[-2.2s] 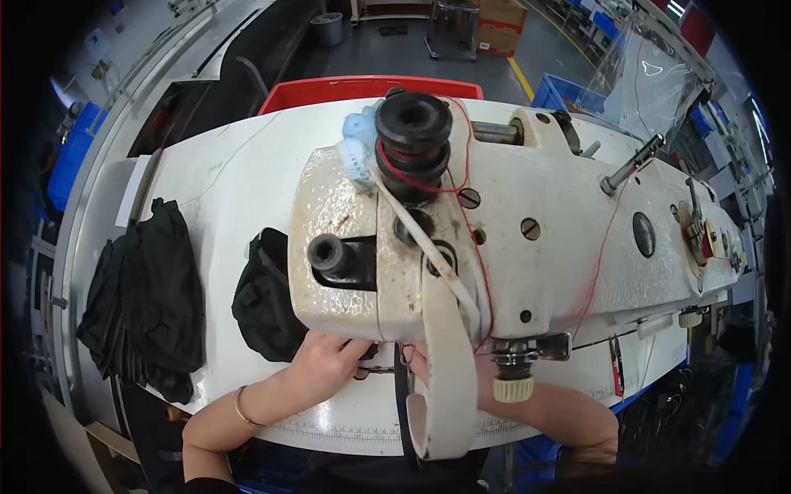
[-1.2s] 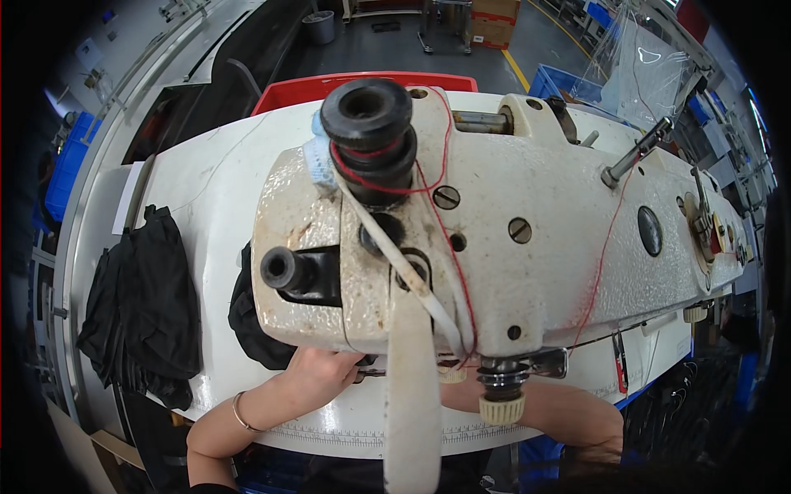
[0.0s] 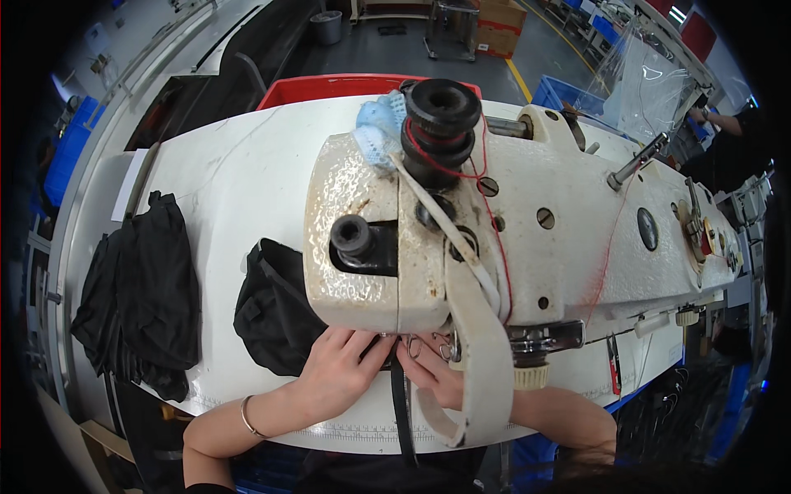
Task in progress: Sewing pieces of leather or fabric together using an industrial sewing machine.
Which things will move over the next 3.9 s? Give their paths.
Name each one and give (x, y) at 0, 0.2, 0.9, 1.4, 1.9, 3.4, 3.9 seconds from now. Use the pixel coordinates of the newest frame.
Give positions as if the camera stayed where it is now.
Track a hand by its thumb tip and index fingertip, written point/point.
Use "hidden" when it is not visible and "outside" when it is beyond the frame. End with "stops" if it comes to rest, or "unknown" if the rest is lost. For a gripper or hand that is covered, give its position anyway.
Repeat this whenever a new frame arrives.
black fabric pouch with zipper: (277, 309) (272, 310) (280, 286) (273, 286) (281, 284) (292, 295) (281, 335)
left hand: (371, 370)/(388, 351) (367, 368)/(385, 341) (379, 349)/(396, 327) (377, 346)/(393, 328) (371, 339)/(389, 321) (361, 335)/(378, 325) (374, 385)/(391, 363)
right hand: (433, 372)/(406, 351) (411, 386)/(390, 365) (422, 364)/(409, 346) (413, 363)/(412, 354) (414, 357)/(407, 343) (423, 366)/(411, 351) (432, 395)/(434, 390)

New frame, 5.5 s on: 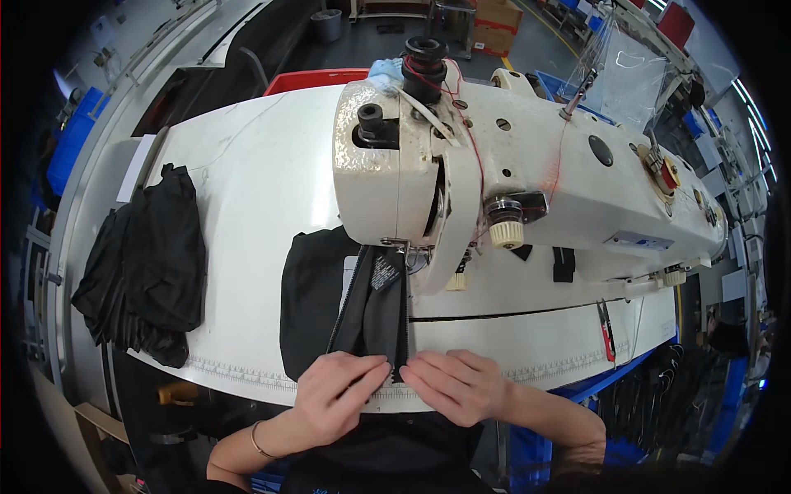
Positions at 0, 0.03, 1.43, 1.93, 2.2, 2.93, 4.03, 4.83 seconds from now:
black fabric pouch with zipper: (340, 303) (341, 302) (322, 309) (298, 218) (292, 264) hidden (303, 234) (325, 179)
left hand: (359, 387)/(386, 366) (341, 378)/(374, 352) (378, 369)/(394, 344) (365, 300)/(378, 276) (375, 326)/(392, 311) (366, 332)/(382, 310) (372, 320)/(392, 298) (375, 271)/(381, 248)
right hand: (428, 384)/(412, 367) (427, 385)/(412, 368) (431, 381)/(426, 364) (414, 335)/(409, 320) (415, 329)/(422, 318) (427, 335)/(425, 312) (430, 328)/(415, 311) (427, 306)/(419, 287)

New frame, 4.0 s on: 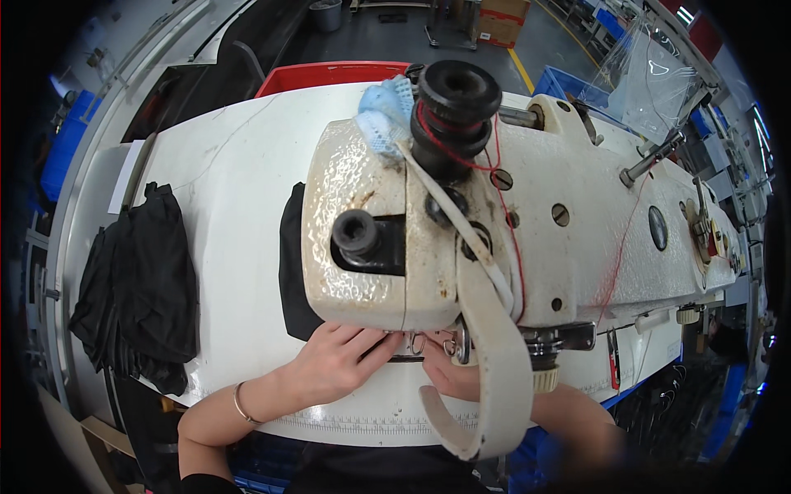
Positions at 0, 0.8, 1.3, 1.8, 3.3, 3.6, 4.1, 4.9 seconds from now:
black fabric pouch with zipper: (294, 266) (316, 203) (384, 413) (406, 458) (557, 426) (568, 429) hidden hidden
black fabric pouch with white label: (154, 274) (154, 274) (154, 274) (154, 274) (154, 274) (154, 274) (154, 274) (245, 338)
left hand: (372, 356)/(393, 335) (374, 304)/(381, 280) (337, 377)/(331, 359) (329, 446)/(344, 462) (388, 403)/(406, 387) (394, 412)/(404, 402) (132, 325)/(117, 302) (170, 301)/(171, 295)
right hand: (433, 358)/(418, 340) (431, 337)/(422, 320) (452, 403)/(469, 403) (431, 437)/(422, 389) (539, 455)/(570, 436) (568, 456)/(585, 444) (211, 370)/(199, 328) (281, 406)/(264, 385)

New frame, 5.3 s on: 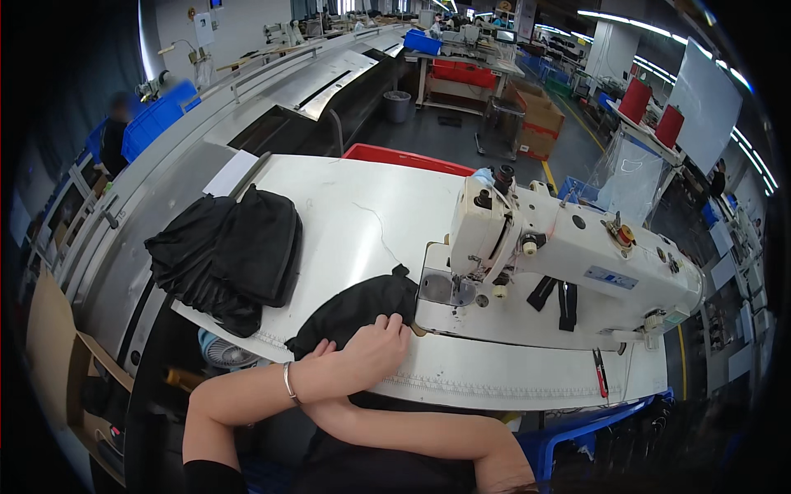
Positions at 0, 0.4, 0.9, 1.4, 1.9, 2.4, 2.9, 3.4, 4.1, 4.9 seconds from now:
black fabric pouch with white label: (356, 311) (325, 295) (355, 313) (370, 315) (377, 316) (374, 311) (364, 321) (367, 316) (353, 309) (366, 317)
left hand: (392, 356)/(393, 336) (309, 282)/(317, 265) (348, 307)/(347, 292) (350, 313)/(354, 295) (364, 305)/(362, 293) (354, 306)/(368, 296) (341, 318)/(357, 300) (355, 294)/(371, 278) (356, 292)/(362, 288) (362, 295)/(367, 288)
right hand: (309, 388)/(306, 365) (372, 330)/(371, 315) (376, 294)/(373, 289) (400, 295)/(396, 299) (408, 327)/(415, 313) (401, 341)/(393, 323) (403, 332)/(400, 325) (397, 371)/(384, 363) (359, 339)/(353, 329) (361, 354)/(356, 344)

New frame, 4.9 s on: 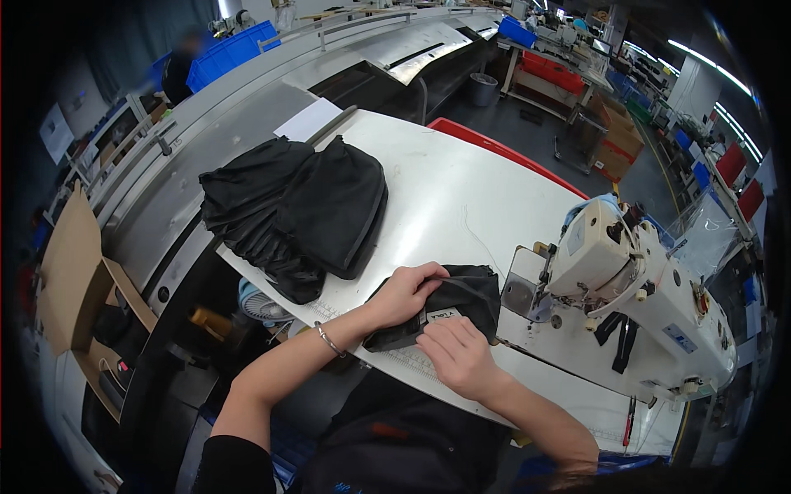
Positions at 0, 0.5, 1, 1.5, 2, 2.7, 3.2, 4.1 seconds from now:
black fabric pouch with white label: (442, 309) (439, 316) (441, 319) (455, 307) (443, 294) (430, 314) (426, 316) (416, 303)
left hand: (438, 282)/(444, 274) (434, 284)/(439, 278) (432, 284)/(438, 278) (442, 323)/(446, 311) (425, 338)/(438, 325) (433, 279)/(443, 260) (416, 292)/(423, 282) (477, 279)/(482, 273)
right hand: (427, 349)/(427, 338) (430, 365)/(427, 350) (454, 369)/(450, 352) (451, 342)/(457, 338) (455, 323)/(452, 320) (439, 356)/(449, 331) (464, 329)/(452, 303) (414, 372)/(413, 342)

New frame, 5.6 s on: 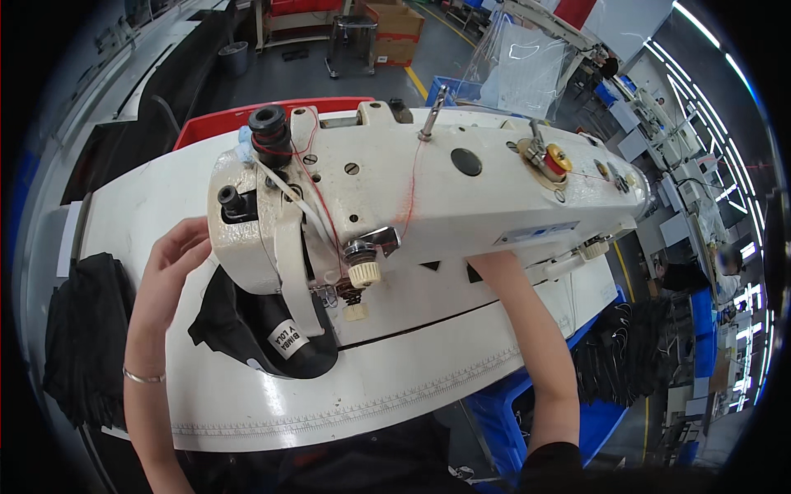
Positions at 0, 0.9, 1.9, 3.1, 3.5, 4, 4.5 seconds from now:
black fabric pouch with white label: (262, 327) (262, 327) (262, 327) (262, 327) (262, 327) (248, 317) (209, 295)
black zipper tape strip: hidden hidden hidden (322, 454) (329, 478) (371, 382) (344, 383)
left hand: (205, 247)/(214, 236) (432, 238)/(432, 216) (448, 222)/(444, 207) (252, 428)/(253, 419) (256, 483)/(256, 477) (320, 388)/(321, 357) (304, 345)/(306, 331)
right hand: (451, 235)/(451, 219) (436, 211)/(439, 194) (556, 316)/(563, 275) (408, 437)/(396, 428) (418, 459)/(420, 431) (378, 389)/(363, 376) (360, 344)/(355, 336)

